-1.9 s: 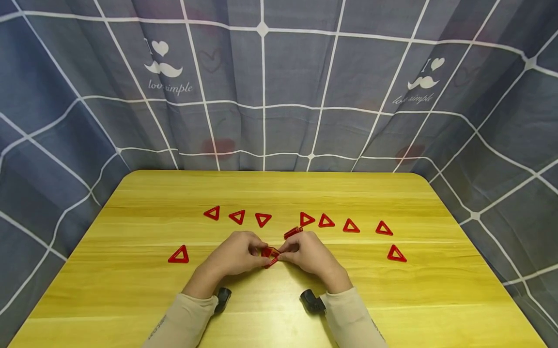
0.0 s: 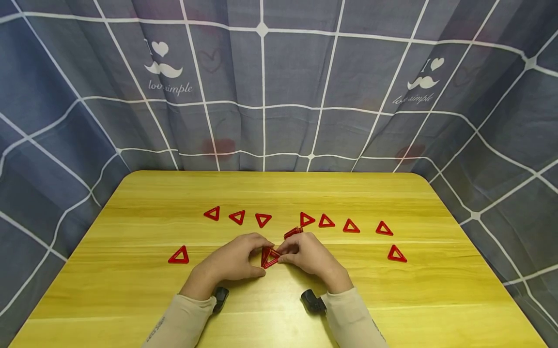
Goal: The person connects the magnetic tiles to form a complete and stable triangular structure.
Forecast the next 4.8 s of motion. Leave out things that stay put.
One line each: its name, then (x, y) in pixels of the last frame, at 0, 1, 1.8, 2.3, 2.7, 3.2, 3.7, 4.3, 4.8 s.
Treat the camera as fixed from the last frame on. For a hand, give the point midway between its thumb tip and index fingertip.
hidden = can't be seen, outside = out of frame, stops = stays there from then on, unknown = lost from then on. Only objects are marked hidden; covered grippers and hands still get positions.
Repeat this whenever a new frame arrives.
right hand: (274, 261) (280, 259) (321, 239) (342, 228) (349, 226) (347, 227) (349, 230) (349, 230) (343, 227)

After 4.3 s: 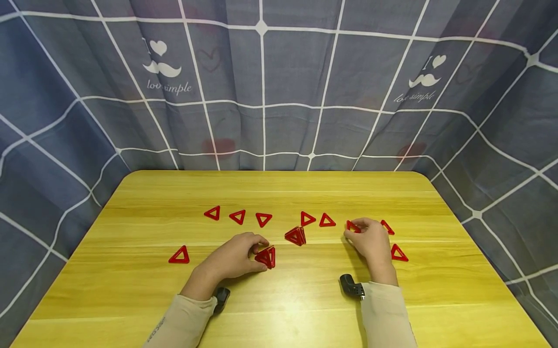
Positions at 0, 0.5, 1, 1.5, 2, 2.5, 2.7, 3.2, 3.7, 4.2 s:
red triangular magnetic tile: (353, 227) (348, 224) (330, 226) (311, 234) (301, 241) (290, 249) (286, 250) (281, 252) (276, 253) (273, 253)
right hand: (350, 229) (344, 227) (327, 230) (307, 239) (297, 246) (287, 254) (283, 257) (278, 259) (274, 259) (269, 256)

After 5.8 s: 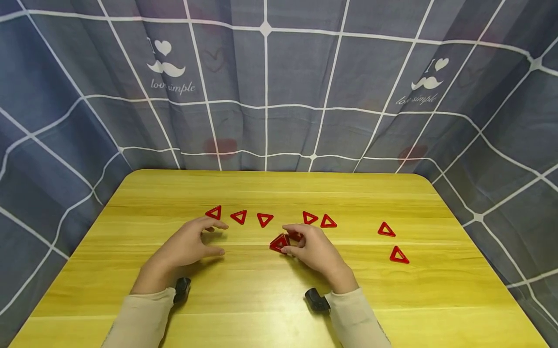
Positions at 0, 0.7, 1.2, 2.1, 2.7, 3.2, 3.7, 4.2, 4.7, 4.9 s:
red triangular magnetic tile: (182, 255) (182, 255) (182, 256) (213, 248) (271, 260) (282, 272) stops
left hand: (222, 242) (190, 252) (183, 256) (214, 250) (270, 265) (281, 275) (283, 277) (281, 276) stops
right hand: (279, 241) (283, 242) (292, 238) (301, 236) (304, 236) (314, 232) (321, 230) (328, 223) stops

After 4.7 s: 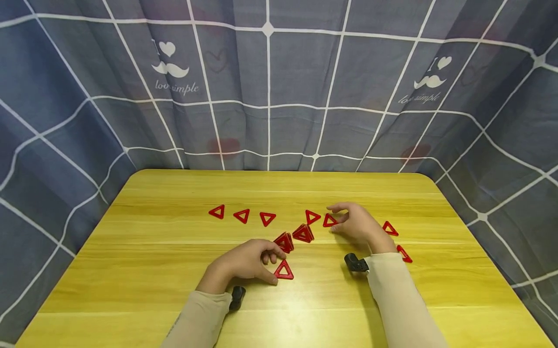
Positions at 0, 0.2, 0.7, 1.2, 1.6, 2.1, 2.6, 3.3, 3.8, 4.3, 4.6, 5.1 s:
red triangular magnetic tile: (330, 221) (330, 221) (331, 223) (331, 224) (330, 223) (328, 228) (321, 240) (303, 258) (294, 263) stops
right hand: (328, 221) (326, 221) (326, 226) (327, 228) (326, 228) (324, 233) (316, 243) (299, 262) (290, 269) (288, 275) stops

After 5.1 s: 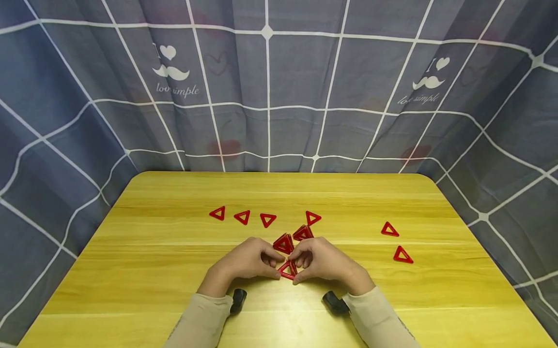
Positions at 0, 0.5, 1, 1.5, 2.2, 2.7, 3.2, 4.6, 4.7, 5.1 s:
red triangular magnetic tile: (243, 217) (243, 217) (243, 217) (243, 220) (247, 226) (261, 243) (276, 261) (285, 266) stops
left hand: (280, 272) (259, 241) (243, 219) (243, 223) (247, 231) (261, 247) (277, 266) (283, 270) (284, 270) (284, 274)

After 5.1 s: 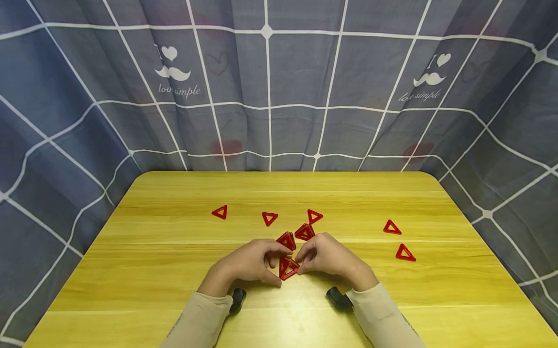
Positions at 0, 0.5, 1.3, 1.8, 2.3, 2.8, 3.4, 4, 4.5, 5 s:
red triangular magnetic tile: (405, 253) (405, 253) (405, 253) (405, 253) (405, 253) (405, 253) (404, 254) (400, 252) (378, 247) (352, 252)
right hand: (295, 272) (295, 269) (294, 267) (301, 266) (345, 257) (390, 254) (401, 260) (397, 259) (375, 253) (350, 259)

